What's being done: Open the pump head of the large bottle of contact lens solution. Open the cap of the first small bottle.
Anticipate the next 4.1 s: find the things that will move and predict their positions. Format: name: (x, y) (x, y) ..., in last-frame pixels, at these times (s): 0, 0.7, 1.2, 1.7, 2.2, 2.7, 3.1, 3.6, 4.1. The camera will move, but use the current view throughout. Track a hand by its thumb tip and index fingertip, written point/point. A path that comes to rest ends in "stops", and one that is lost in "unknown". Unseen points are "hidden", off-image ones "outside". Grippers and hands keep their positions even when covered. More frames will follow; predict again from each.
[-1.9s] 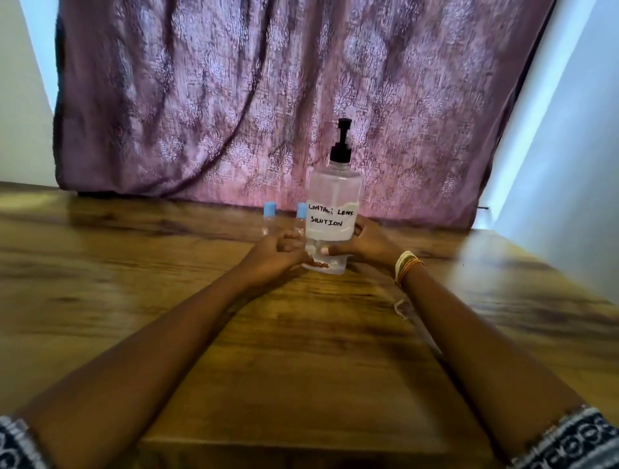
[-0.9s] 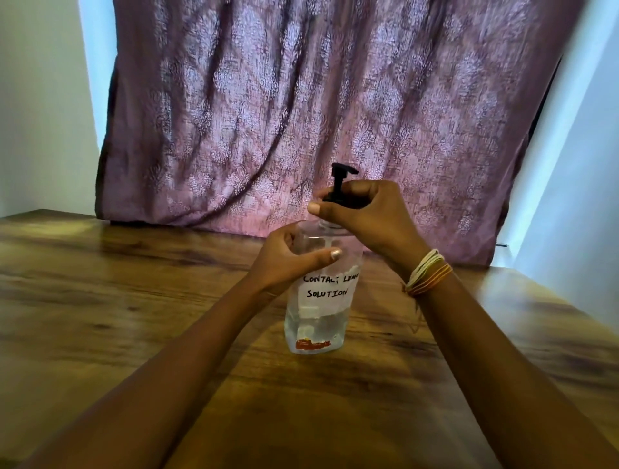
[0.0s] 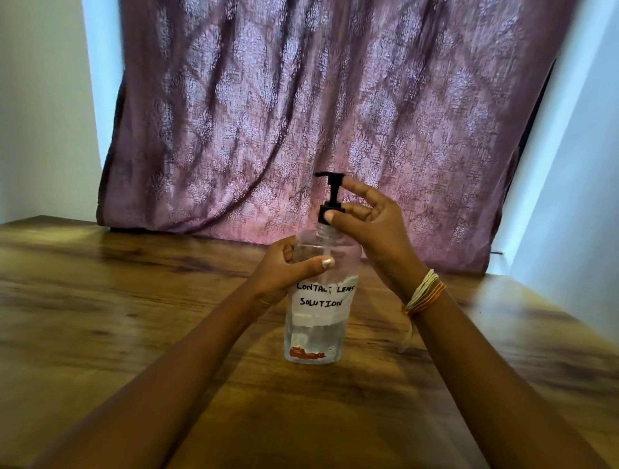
large clear labeled solution bottle: (321, 295) (321, 297) (320, 298) (320, 296) (318, 299) (319, 294) (324, 295) (346, 293) (402, 278)
black pump head with tube: (332, 209) (331, 208) (332, 206) (341, 177) (403, 91) (424, 269) (441, 314) stops
left hand: (329, 267)/(330, 240) (331, 266)/(331, 242) (331, 267)/(329, 243) (330, 266)/(328, 240) (334, 265)/(329, 238) (329, 299)/(333, 261) (328, 320)/(336, 283) (354, 315)/(349, 292) (344, 333)/(345, 292)
right hand: (326, 219)/(343, 187) (324, 215)/(340, 186) (316, 218)/(333, 190) (336, 173)/(332, 165) (402, 66)/(403, 75) (411, 249)/(418, 261) (414, 304)/(441, 304) (342, 332)/(352, 293) (388, 306)/(407, 280)

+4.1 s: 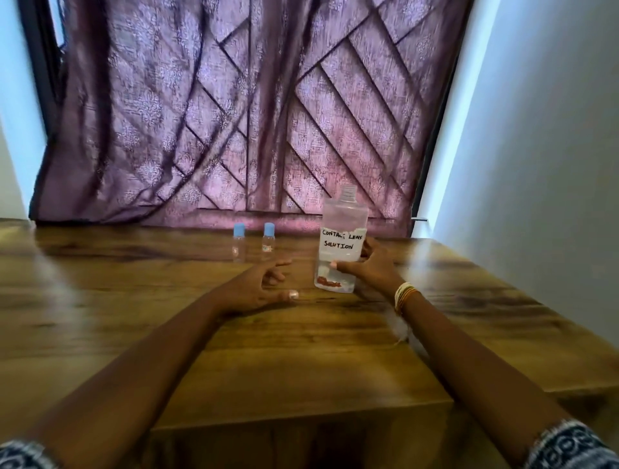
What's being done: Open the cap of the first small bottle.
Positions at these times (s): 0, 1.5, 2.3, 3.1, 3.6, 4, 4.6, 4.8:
small clear bottle: (268, 247) (276, 280) stops
small light blue cap: (269, 229) (278, 258) (280, 259) (278, 263) (279, 261) (279, 260) (293, 237) (294, 254)
left hand: (295, 295)/(294, 261) (281, 293)/(274, 290) (285, 291)/(279, 292) (285, 299)/(283, 291) stops
right hand: (332, 269)/(346, 245) (263, 271)/(272, 262) (268, 263)/(267, 269) (276, 271)/(277, 237) (274, 273)/(274, 238) (273, 275)/(271, 247) (287, 250)/(291, 239) (293, 256)/(286, 250)

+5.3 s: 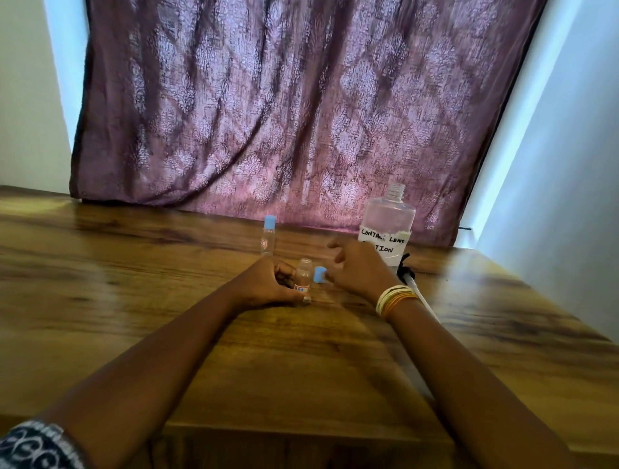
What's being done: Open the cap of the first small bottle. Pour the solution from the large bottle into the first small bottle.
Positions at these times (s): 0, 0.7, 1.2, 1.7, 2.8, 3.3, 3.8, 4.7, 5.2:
large clear labeled solution bottle: (384, 239) (381, 248) (364, 247) (360, 249) (364, 243) (365, 241) stops
left hand: (308, 300)/(310, 287) (308, 272)/(310, 261) (306, 269)/(310, 261) (307, 268)/(311, 262) (305, 270)/(309, 261) (305, 269)/(308, 262) (305, 276)/(305, 268) stops
right hand: (329, 267)/(329, 250) (366, 225)/(391, 213) (333, 261)/(341, 220) (329, 262)/(329, 231) (335, 255)/(331, 227) (337, 255)/(333, 224) stops

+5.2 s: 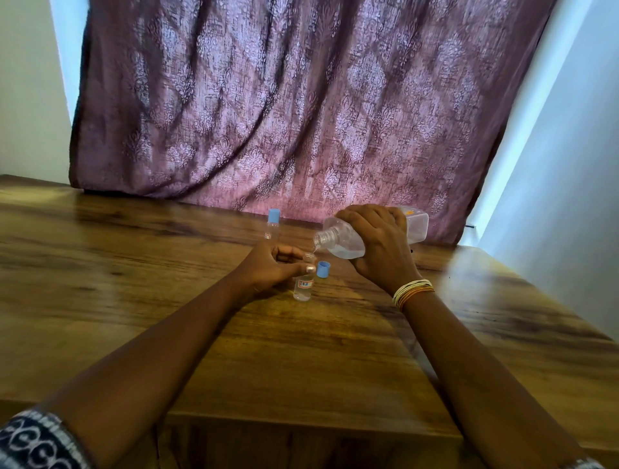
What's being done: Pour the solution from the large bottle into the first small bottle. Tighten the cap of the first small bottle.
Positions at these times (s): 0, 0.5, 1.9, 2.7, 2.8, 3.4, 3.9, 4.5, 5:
small light blue cap: (323, 270) (323, 270) (323, 270) (332, 260) (330, 248) (314, 245) (312, 252) stops
right hand: (341, 245)/(339, 216) (341, 245)/(338, 216) (370, 210)/(421, 185) (325, 257)/(317, 254) (328, 237)/(321, 241) (309, 247)/(302, 237) (291, 261)/(311, 243) (308, 259)/(308, 230) (298, 261)/(304, 230)

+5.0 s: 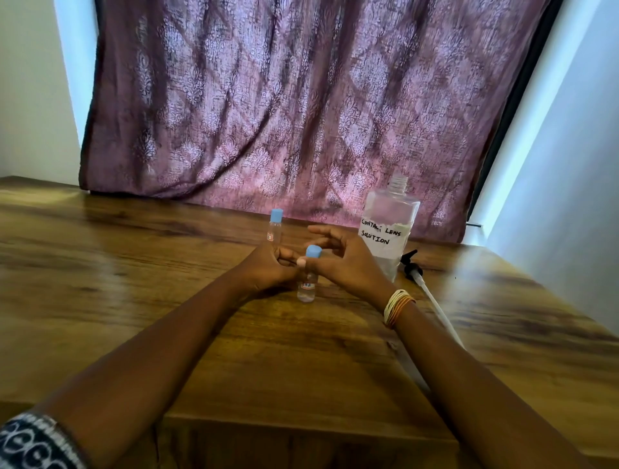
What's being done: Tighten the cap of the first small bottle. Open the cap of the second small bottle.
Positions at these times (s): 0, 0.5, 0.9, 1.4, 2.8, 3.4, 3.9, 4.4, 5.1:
small clear bottle: (308, 282) (310, 283) (310, 283) (309, 284) (319, 263) (319, 263) (312, 254) hidden hidden
small light blue cap: (313, 253) (314, 256) (313, 256) (313, 257) (322, 239) (322, 239) (315, 234) stops
small clear bottle: (275, 235) (275, 235) (275, 235) (275, 235) (275, 237) (284, 249) (287, 266) (301, 273) (307, 276)
small light blue cap: (277, 216) (277, 216) (277, 216) (277, 216) (277, 216) (287, 228) (289, 242) (305, 247) (310, 250)
left hand: (307, 278)/(311, 269) (311, 280)/(312, 270) (310, 278)/(313, 269) (311, 279)/(315, 269) (278, 247)/(263, 235) (294, 253)/(287, 249) (293, 273)/(297, 261) (309, 277)/(308, 270) (313, 285)/(314, 276)
right hand: (301, 261)/(306, 230) (309, 263)/(310, 230) (311, 269)/(304, 237) (311, 262)/(305, 240) (325, 284)/(331, 273) (326, 281)/(335, 273) (306, 261)/(316, 265) (298, 254)/(304, 240) (298, 260)/(300, 239)

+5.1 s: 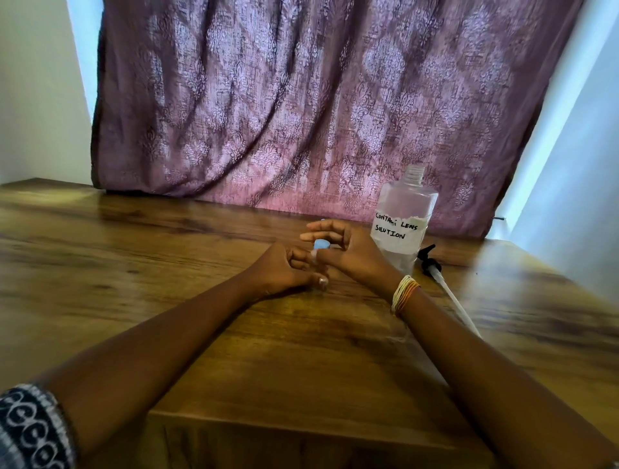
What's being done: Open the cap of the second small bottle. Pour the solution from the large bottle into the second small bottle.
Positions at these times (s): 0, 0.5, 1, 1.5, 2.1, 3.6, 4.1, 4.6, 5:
large clear labeled solution bottle: (402, 224) (402, 224) (402, 224) (402, 224) (398, 231) (373, 228) (374, 223) stops
small light blue cap: (321, 246) (320, 246) (325, 236) (342, 284) stops
left hand: (325, 281)/(326, 272) (321, 282)/(324, 271) (322, 285)/(319, 272) (319, 276)/(318, 263) (320, 274)/(318, 261) (317, 256)/(322, 249) stops
right hand: (309, 256)/(311, 234) (311, 257)/(316, 231) (322, 247)/(325, 227) (338, 296)/(333, 278) (404, 179)/(422, 172) (336, 245)/(338, 214) stops

